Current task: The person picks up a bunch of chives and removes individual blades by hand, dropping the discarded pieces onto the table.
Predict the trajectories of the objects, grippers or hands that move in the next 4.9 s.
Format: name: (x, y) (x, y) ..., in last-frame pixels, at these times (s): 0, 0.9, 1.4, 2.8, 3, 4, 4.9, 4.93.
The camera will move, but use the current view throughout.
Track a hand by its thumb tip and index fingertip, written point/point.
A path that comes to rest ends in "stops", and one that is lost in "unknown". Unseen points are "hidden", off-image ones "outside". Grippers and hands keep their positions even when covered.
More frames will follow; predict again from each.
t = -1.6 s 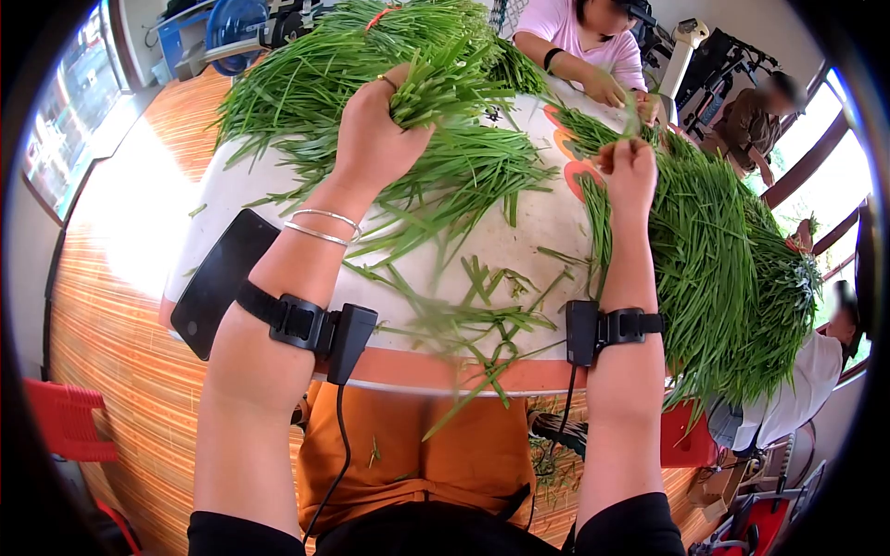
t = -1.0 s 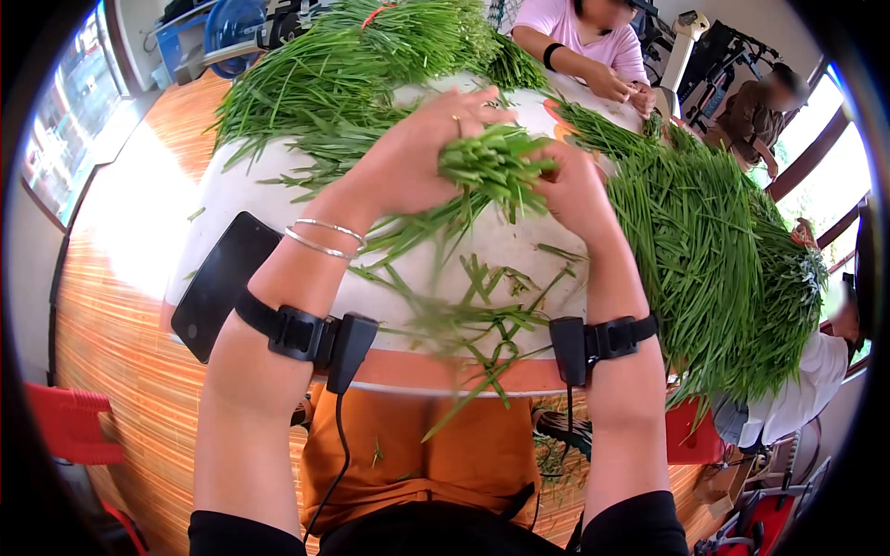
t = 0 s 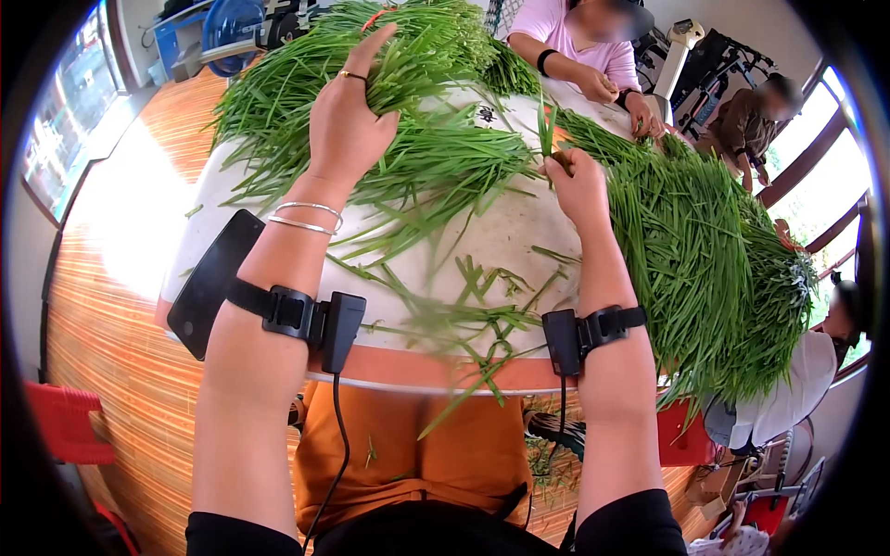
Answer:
bunch of green chives: (410, 72) (473, 152) (440, 102) (439, 103) (470, 154) (423, 93) (428, 89) (437, 101)
left hand: (390, 97)/(397, 38) (442, 159)/(460, 137) (422, 118)/(419, 96) (415, 119)/(414, 91) (443, 175)/(450, 149) (443, 123)/(436, 109) (410, 108)/(408, 48) (413, 120)/(417, 67)
right hand: (544, 160)/(550, 162) (517, 159)/(509, 156) (528, 160)/(524, 156) (547, 147)/(546, 148) (530, 150)/(528, 150) (526, 169)/(529, 166) (549, 147)/(546, 155) (549, 148)/(546, 154)

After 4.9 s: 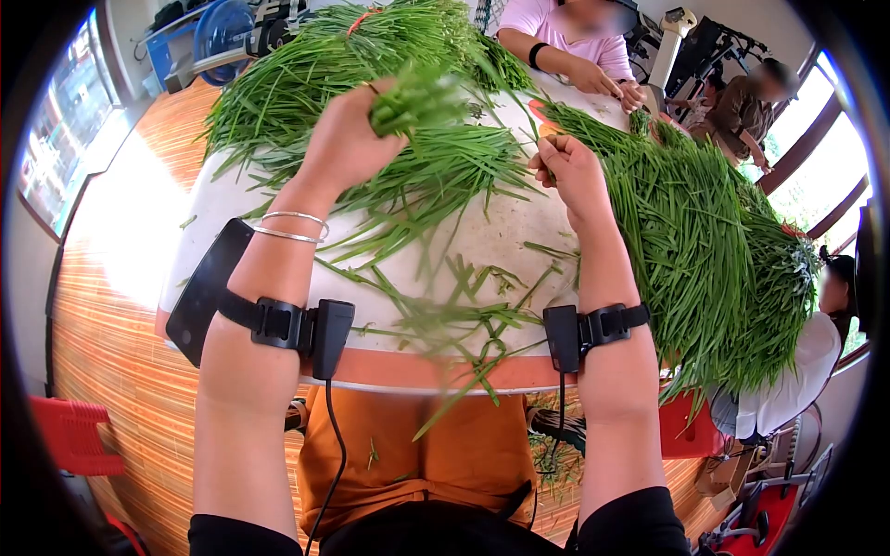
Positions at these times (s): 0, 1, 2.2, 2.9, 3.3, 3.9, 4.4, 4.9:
bunch of green chives: (419, 100) (468, 157) (457, 162) (459, 167) (451, 141) (374, 64) (318, 44) (383, 70)
left hand: (396, 121)/(396, 67) (437, 172)/(447, 142) (428, 180)/(447, 147) (426, 179)/(453, 143) (411, 157)/(437, 116) (375, 78)/(358, 29) (347, 48)/(286, 0) (391, 92)/(380, 71)
right hand: (537, 141)/(535, 148) (511, 137)/(515, 122) (483, 168)/(489, 155) (488, 164)/(493, 152) (535, 145)/(524, 141) (468, 205)/(445, 179) (523, 179)/(509, 159) (549, 121)/(544, 106)

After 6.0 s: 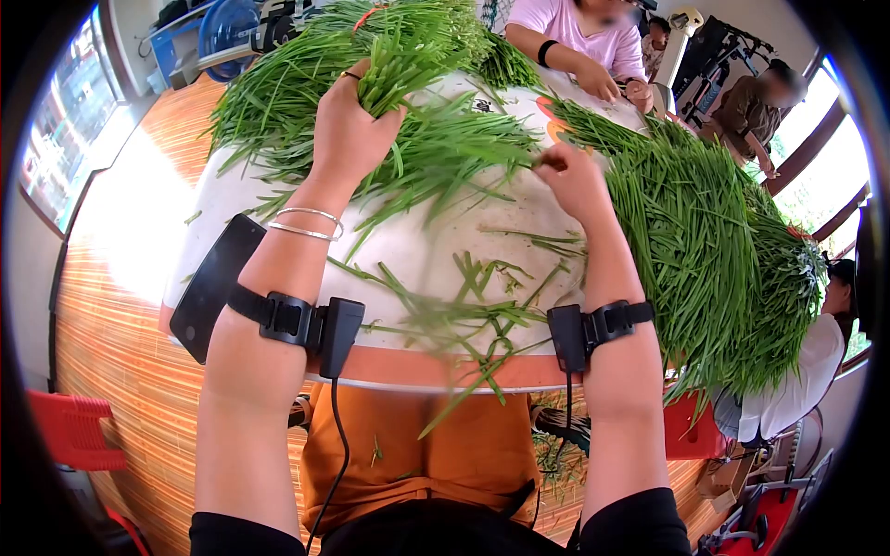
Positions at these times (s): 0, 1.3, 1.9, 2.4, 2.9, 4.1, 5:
bunch of green chives: (396, 74) (399, 75) (405, 79) (425, 97) (425, 99) (417, 104) (385, 83)
left hand: (401, 89)/(395, 72) (406, 91)/(399, 75) (409, 93)/(399, 76) (419, 113)/(411, 89) (429, 120)/(421, 94) (448, 112)/(442, 97) (422, 78)/(411, 64)
right hand: (540, 163)/(541, 157) (538, 132)/(531, 146) (521, 175)/(533, 172) (557, 147)/(560, 142) (558, 141)/(563, 138) (536, 141)/(519, 117) (522, 210)/(501, 222)

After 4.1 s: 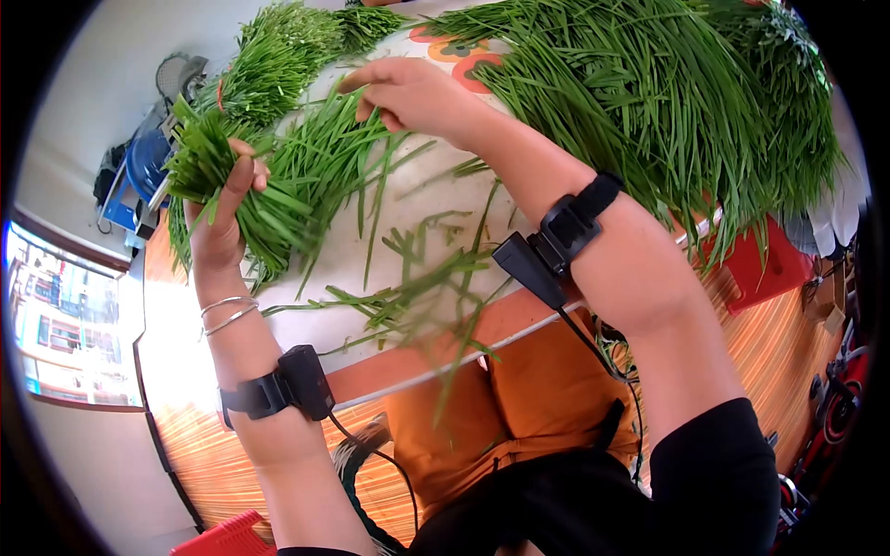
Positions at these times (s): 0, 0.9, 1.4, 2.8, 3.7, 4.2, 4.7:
bunch of green chives: (227, 170) (215, 163) (205, 156) (313, 142) (250, 136) (308, 138) (274, 135)
left hand: (250, 153)/(246, 142) (234, 136)/(224, 130) (234, 140)/(230, 140) (311, 170)/(301, 146) (269, 149)/(257, 135) (308, 169)/(298, 136) (286, 154)/(269, 132)
right hand: (371, 91)/(347, 81) (349, 185)/(354, 204) (432, 169)/(437, 161) (373, 99)/(373, 100) (386, 65)/(393, 68) (384, 113)/(393, 106) (399, 83)/(407, 76)

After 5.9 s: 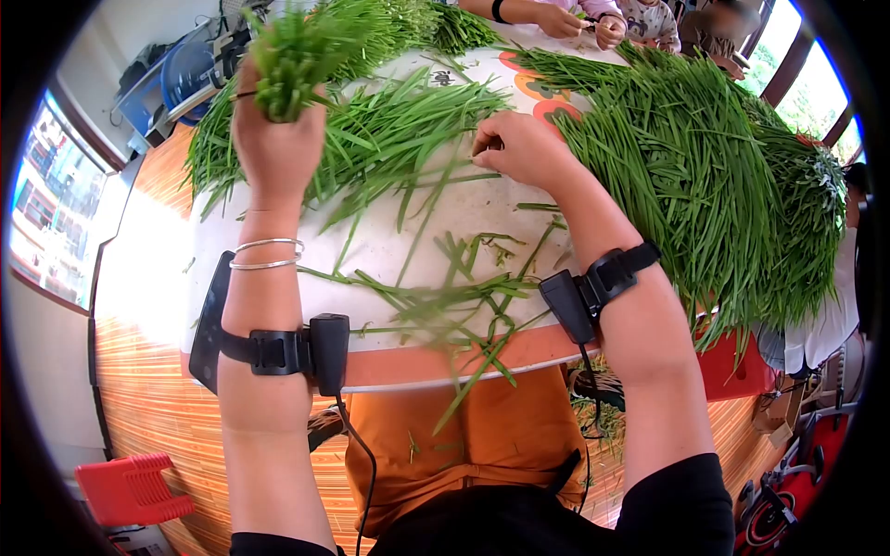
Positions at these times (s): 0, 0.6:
left hand: (318, 74)/(293, 40) (309, 82)/(299, 66)

